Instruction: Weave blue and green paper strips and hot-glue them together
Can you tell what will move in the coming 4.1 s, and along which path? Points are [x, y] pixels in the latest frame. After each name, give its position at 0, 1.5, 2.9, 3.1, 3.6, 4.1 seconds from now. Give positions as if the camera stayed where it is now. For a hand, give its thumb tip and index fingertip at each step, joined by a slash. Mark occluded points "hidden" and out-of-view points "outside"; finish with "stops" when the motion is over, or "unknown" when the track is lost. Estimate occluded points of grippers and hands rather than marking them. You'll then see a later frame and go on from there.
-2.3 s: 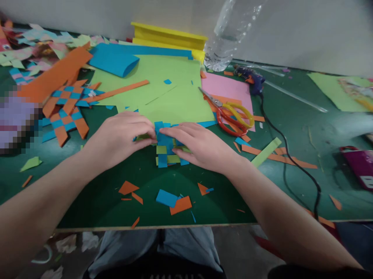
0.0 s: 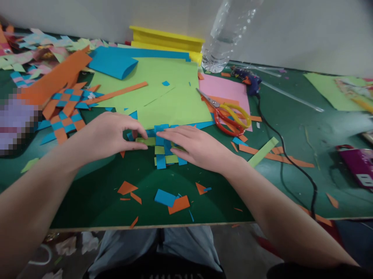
left hand: [151, 144]/[144, 140] [150, 141]/[143, 147] [158, 141]/[151, 145] [158, 143]/[153, 146] [153, 144]/[151, 142] [149, 142]/[143, 131]

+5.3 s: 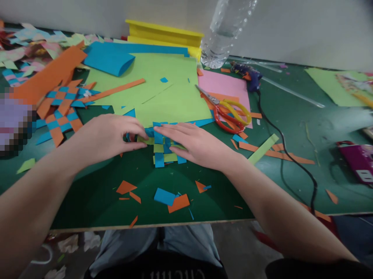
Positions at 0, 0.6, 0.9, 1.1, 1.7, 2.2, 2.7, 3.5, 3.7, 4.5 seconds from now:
green paper strip: [150, 140] [151, 141] [153, 141] [153, 140] [165, 138] [166, 138] stops
left hand: [147, 143]/[145, 143] [153, 142]/[144, 143] [154, 141]/[147, 143] [156, 141]/[148, 143] [159, 141]/[147, 143] [154, 133]/[151, 133] [157, 142]/[154, 143] [157, 143]/[154, 144] [158, 144]/[158, 145] [160, 146]/[163, 143]
right hand: [172, 147]/[152, 131] [171, 146]/[153, 131] [171, 146]/[153, 131] [171, 146]/[152, 131] [172, 146]/[154, 131] [172, 146]/[153, 131] [172, 146]/[152, 131] [174, 145]/[156, 123] [173, 145]/[158, 122] [178, 134]/[172, 122]

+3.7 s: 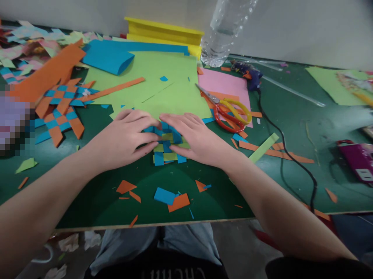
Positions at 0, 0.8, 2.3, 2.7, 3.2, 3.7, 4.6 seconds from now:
left hand: [158, 143]/[158, 145] [160, 145]/[163, 142] [159, 145]/[165, 143] [160, 146]/[166, 143] [164, 151]/[167, 142] [156, 137]/[161, 123] [156, 141]/[153, 138]
right hand: [173, 145]/[158, 121] [178, 134]/[172, 121] [178, 136]/[180, 136] [178, 137]/[181, 138] [180, 135]/[178, 135] stops

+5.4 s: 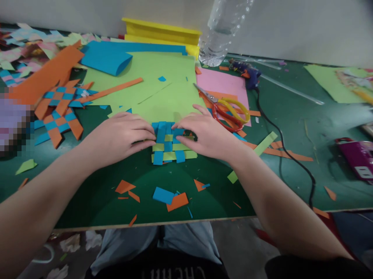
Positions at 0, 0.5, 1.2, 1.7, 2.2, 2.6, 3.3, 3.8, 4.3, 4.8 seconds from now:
left hand: [156, 143]/[154, 141] [154, 140]/[153, 138] [157, 139]/[152, 141] [156, 140]/[150, 142] [158, 139]/[154, 141] [160, 139]/[159, 139] [161, 148]/[165, 137] [161, 150]/[164, 141] [154, 141]/[156, 128] [152, 141]/[147, 136]

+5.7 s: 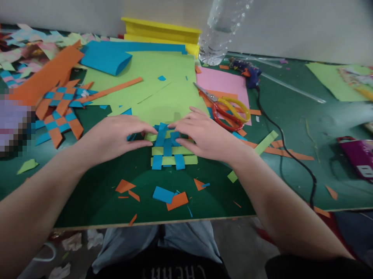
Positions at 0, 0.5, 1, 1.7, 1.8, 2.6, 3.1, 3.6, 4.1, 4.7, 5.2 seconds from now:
green paper strip: [168, 135] [167, 137] [167, 139] [168, 142] [168, 142] [168, 139] stops
left hand: [155, 142]/[153, 135] [155, 143]/[154, 138] [154, 144]/[155, 140] [157, 142]/[147, 139] [158, 143]/[147, 140] [153, 137]/[148, 135] [153, 142]/[149, 141] [155, 142]/[152, 143] [156, 142]/[153, 145] [155, 138]/[153, 139] [164, 158]/[168, 135]
right hand: [177, 140]/[171, 135] [176, 139]/[170, 134] [176, 139]/[170, 135] [178, 139]/[172, 137] [177, 138]/[171, 136] [177, 138]/[171, 135] [178, 139]/[172, 136] [178, 139]/[172, 135] [177, 140]/[171, 134] [177, 141]/[171, 130] [172, 145]/[165, 122]

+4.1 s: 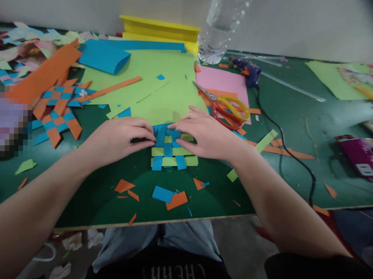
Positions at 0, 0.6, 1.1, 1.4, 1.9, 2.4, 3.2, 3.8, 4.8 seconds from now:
left hand: [155, 141]/[152, 144] [155, 138]/[152, 138] [163, 157]/[167, 134] [161, 152]/[163, 131] [163, 155]/[164, 136] [165, 162]/[165, 139] [151, 174]/[150, 139] [151, 169]/[147, 141] [155, 162]/[149, 145]
right hand: [177, 140]/[170, 133] [176, 141]/[171, 129] [171, 144]/[164, 121] [174, 177]/[158, 127] [178, 174]/[162, 128] [174, 172]/[164, 129] [168, 173]/[159, 130] [155, 175]/[150, 134] [160, 172]/[148, 137]

